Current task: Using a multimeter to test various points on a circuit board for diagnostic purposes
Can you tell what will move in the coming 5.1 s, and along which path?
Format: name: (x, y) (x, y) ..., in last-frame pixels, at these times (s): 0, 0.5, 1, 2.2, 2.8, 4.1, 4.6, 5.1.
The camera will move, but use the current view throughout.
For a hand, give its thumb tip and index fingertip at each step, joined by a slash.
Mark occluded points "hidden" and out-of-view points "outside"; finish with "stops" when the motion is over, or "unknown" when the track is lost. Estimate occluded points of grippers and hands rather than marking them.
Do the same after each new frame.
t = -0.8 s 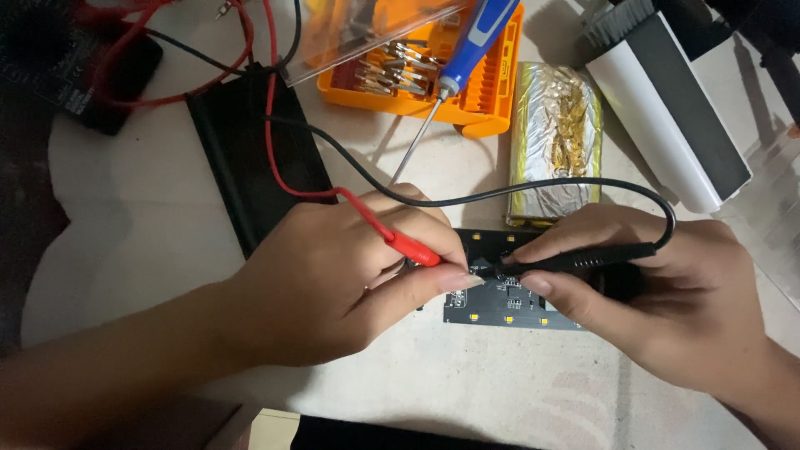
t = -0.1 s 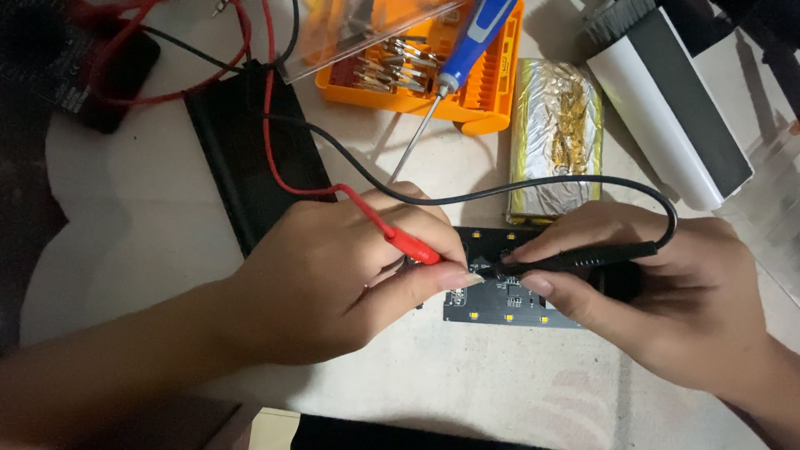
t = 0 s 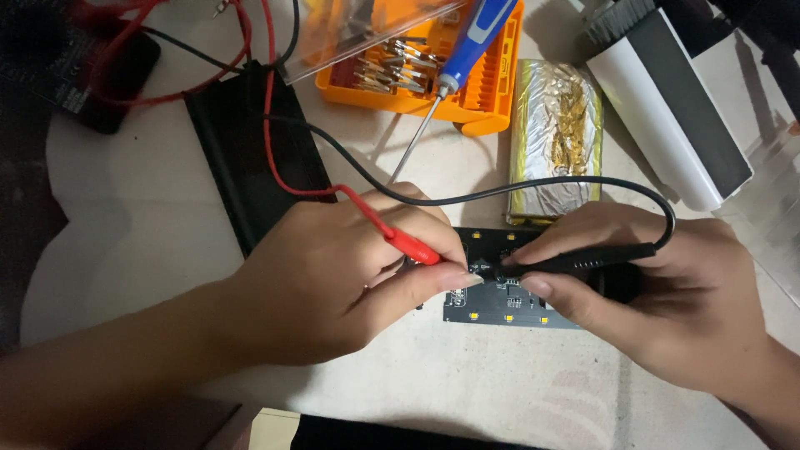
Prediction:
black multimeter probe: (572, 260) (572, 260) (571, 258) (575, 255) (577, 254) (576, 249) (577, 251) (580, 244)
right hand: (528, 289)/(523, 256) (528, 290)/(524, 255) (531, 288)/(522, 254) (529, 284)/(524, 252) (530, 280)/(528, 253) (532, 276)/(529, 248) (532, 279)/(530, 252) (532, 266)/(529, 242)

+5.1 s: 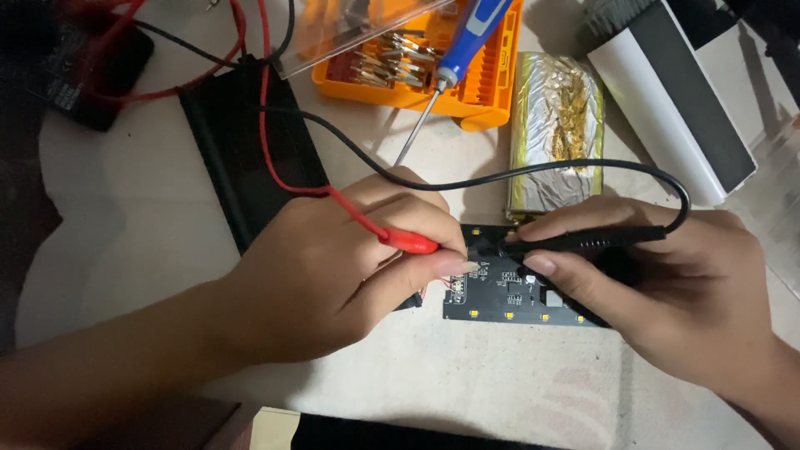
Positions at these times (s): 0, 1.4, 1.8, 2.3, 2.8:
red multimeter probe: (412, 243) (421, 264) (421, 266) (422, 267) (419, 279)
left hand: (457, 260)/(457, 252) (466, 293)/(464, 274) (464, 292)/(465, 277) (461, 293)/(467, 276) (460, 298)/(460, 288)
right hand: (533, 262)/(530, 238) (540, 269)/(531, 257) (537, 270)/(528, 258) (538, 270)/(530, 258) (537, 277)/(534, 255)

